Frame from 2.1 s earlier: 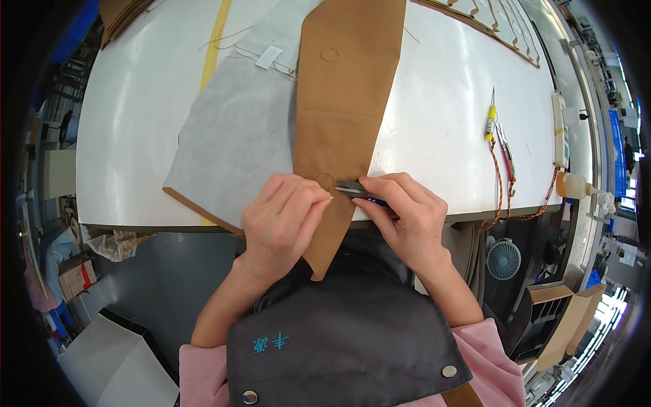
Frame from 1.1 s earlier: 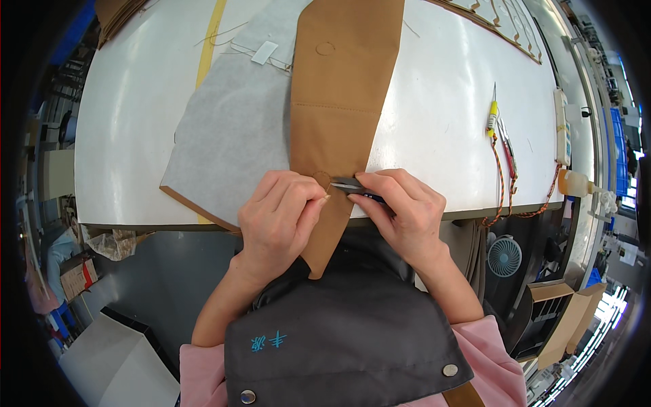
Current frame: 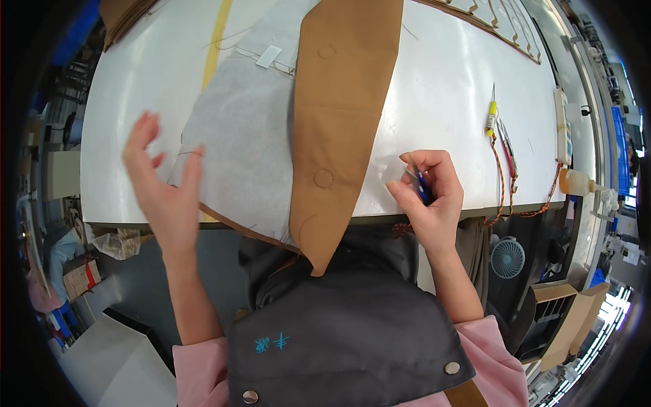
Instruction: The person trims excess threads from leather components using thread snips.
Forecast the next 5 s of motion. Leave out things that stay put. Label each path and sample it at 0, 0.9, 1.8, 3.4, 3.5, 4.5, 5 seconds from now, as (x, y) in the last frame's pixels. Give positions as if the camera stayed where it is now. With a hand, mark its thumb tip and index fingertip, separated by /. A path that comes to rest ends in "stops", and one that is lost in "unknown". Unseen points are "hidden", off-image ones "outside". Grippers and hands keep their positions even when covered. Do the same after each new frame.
blue-handled thread snips: (420, 183) (459, 181) (422, 134) (416, 169) (416, 169) (392, 159) (346, 150)
brown leather panel with grey backing: (297, 115) (319, 94) (325, 94) (325, 94) (325, 94) (316, 95) (312, 95)
left hand: (205, 151)/(180, 121) (336, 189)/(346, 158) (369, 163)/(357, 145) (359, 160)/(355, 151) (359, 161)/(353, 153) (336, 201)/(348, 182) (336, 201)/(347, 183)
right hand: (385, 181)/(402, 168) (430, 163)/(432, 156) (416, 129)/(426, 130) (396, 166)/(408, 160) (396, 167)/(408, 160) (369, 173)/(386, 155) (343, 160)/(357, 155)

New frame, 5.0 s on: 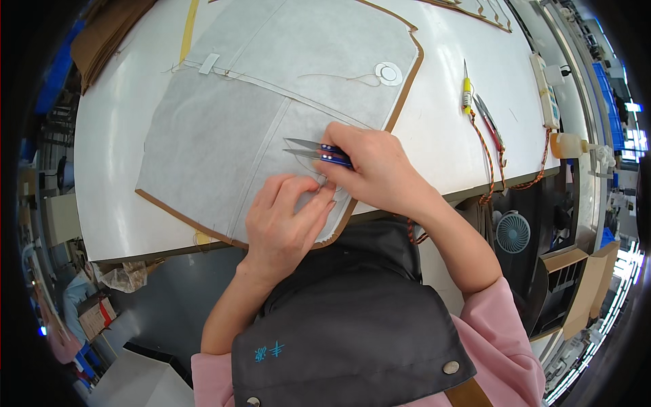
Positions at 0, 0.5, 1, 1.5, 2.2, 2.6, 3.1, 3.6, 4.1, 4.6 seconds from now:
blue-handled thread snips: (323, 154) (380, 151) (375, 183) (372, 181) (372, 180) (372, 181) (369, 184) (366, 186) (397, 160) (386, 165)
left hand: (322, 204)/(329, 185) (316, 185)/(323, 169) (322, 168)/(322, 164) (321, 173)/(321, 165) (321, 173)/(323, 166) (316, 170)/(319, 162) (322, 213)/(338, 193) (323, 213)/(340, 190) (321, 210)/(339, 186) (313, 181)/(311, 162)
right hand: (322, 163)/(335, 156) (365, 155)/(379, 144) (366, 189)/(372, 173) (362, 187)/(371, 171) (362, 188)/(373, 172) (361, 185)/(373, 171) (358, 193)/(371, 173) (359, 193)/(369, 172) (377, 166)/(393, 154) (365, 173)/(382, 158)

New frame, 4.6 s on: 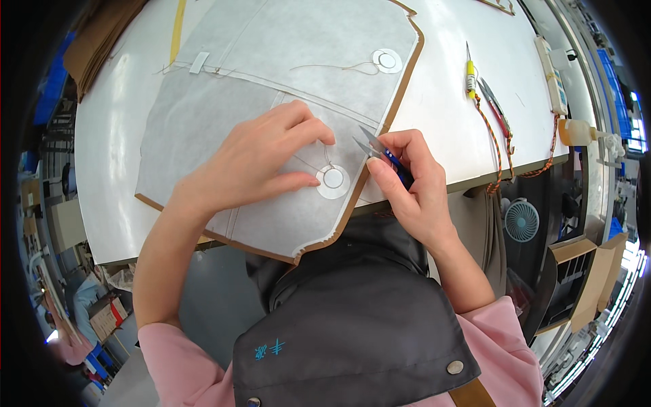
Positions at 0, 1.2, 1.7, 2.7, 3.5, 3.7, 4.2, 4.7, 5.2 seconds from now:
blue-handled thread snips: (386, 155) (356, 176) (350, 175) (420, 91) (412, 106) (411, 106) (412, 108) (419, 106) (415, 109)
brown leather panel with grey backing: (278, 98) (278, 98) (278, 98) (281, 113) stops
left hand: (311, 174)/(306, 155) (310, 157)/(305, 152) (292, 157)/(290, 156) (347, 126)/(353, 112) (359, 108)/(371, 96) (352, 113)/(378, 100) stops
right hand: (364, 164)/(382, 147) (341, 181)/(361, 174) (338, 180)/(354, 170) (409, 95)/(421, 81) (406, 113)/(416, 103) (408, 114)/(418, 105) (410, 116)/(417, 98) (412, 112)/(425, 97) (407, 118)/(417, 99)

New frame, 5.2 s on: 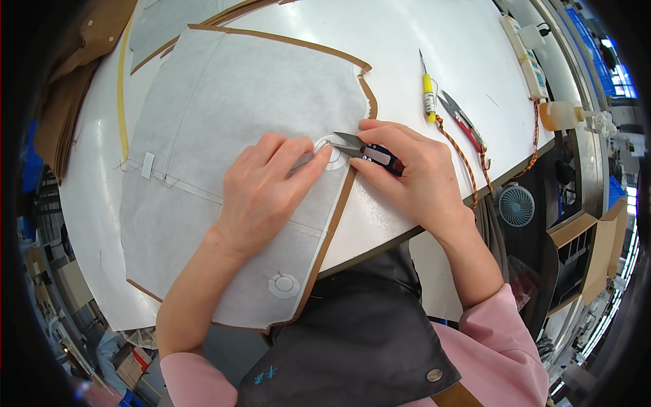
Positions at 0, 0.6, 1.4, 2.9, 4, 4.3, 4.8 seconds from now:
blue-handled thread snips: (368, 151) (376, 120) (364, 150) (366, 153) (355, 162) (355, 161) (351, 155)
left hand: (300, 170)/(322, 150) (302, 170)/(324, 150) (314, 136)/(308, 137) (306, 149)/(302, 149) (318, 169)/(308, 154) (323, 167)/(311, 151) (324, 167)/(312, 150)
right hand: (361, 163)/(369, 138) (359, 131)/(368, 118) (352, 155)/(362, 145) (355, 161)/(364, 142) (351, 169)/(359, 152) (352, 170)/(362, 156) (353, 166)/(355, 147)

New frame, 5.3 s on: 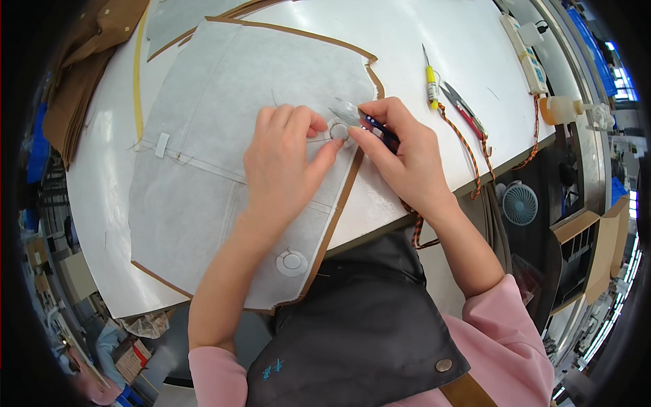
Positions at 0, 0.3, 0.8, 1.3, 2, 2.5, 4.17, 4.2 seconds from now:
left hand: (330, 144)/(317, 132) (319, 130)/(313, 130) (323, 128)/(312, 131) (297, 91)/(294, 88) (287, 86)/(287, 88) (247, 75)/(231, 62) (307, 148)/(307, 129) (304, 139)/(304, 122)
right hand: (353, 130)/(368, 113) (349, 122)/(367, 107) (346, 123)/(365, 108) (343, 125)/(362, 109) (343, 125)/(362, 110) (340, 126)/(361, 110) (353, 125)/(364, 108) (351, 126)/(363, 110)

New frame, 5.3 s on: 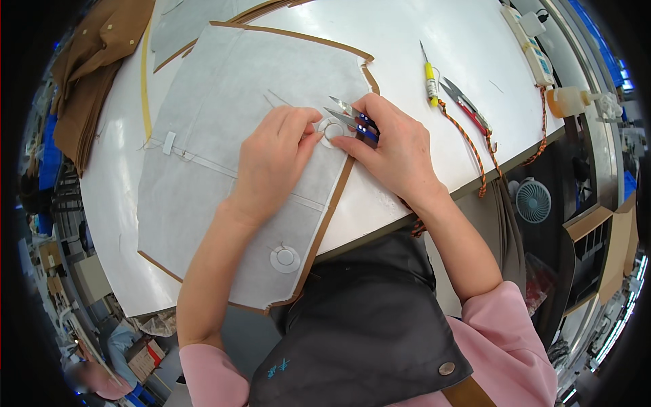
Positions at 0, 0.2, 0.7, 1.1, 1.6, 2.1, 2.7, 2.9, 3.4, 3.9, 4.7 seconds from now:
blue-handled thread snips: (357, 121) (355, 122) (354, 122) (354, 120) (352, 121) (353, 120) (351, 121) (352, 120) (352, 119) (353, 119) (370, 111)

